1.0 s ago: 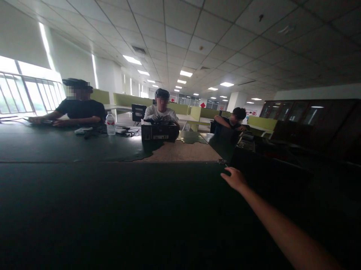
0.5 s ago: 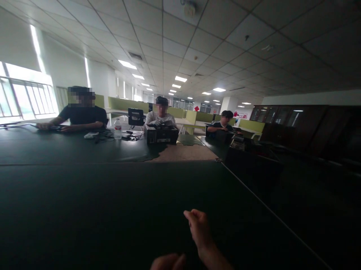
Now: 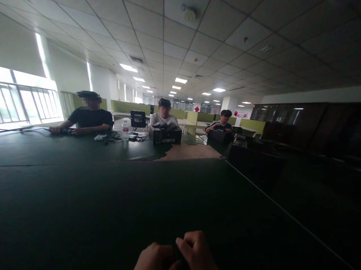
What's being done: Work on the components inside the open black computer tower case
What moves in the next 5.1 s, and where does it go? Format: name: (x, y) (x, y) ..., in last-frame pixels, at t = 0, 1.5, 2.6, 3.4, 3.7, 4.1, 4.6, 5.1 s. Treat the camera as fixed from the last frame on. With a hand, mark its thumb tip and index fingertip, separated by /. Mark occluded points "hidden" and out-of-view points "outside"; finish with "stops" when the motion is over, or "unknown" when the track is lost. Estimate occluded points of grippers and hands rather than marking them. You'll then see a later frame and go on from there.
left hand: (182, 264)/outside (179, 258)/(177, 269) (154, 238)/(155, 226) (153, 249)/(149, 219) (154, 249)/(149, 219) (155, 230)/(148, 239) (156, 241)/(150, 252) (156, 242)/(149, 253)
right hand: (178, 239)/(186, 250) (172, 244)/(183, 260) (183, 234)/(184, 228) (188, 232)/(191, 215) (191, 227)/(192, 216) (193, 229)/(199, 240) (196, 234)/(201, 243) (194, 237)/(200, 245)

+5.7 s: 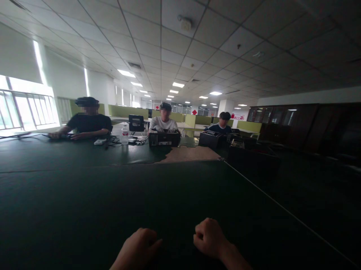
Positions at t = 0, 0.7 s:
right hand: (196, 237)/(202, 242) (191, 233)/(191, 224)

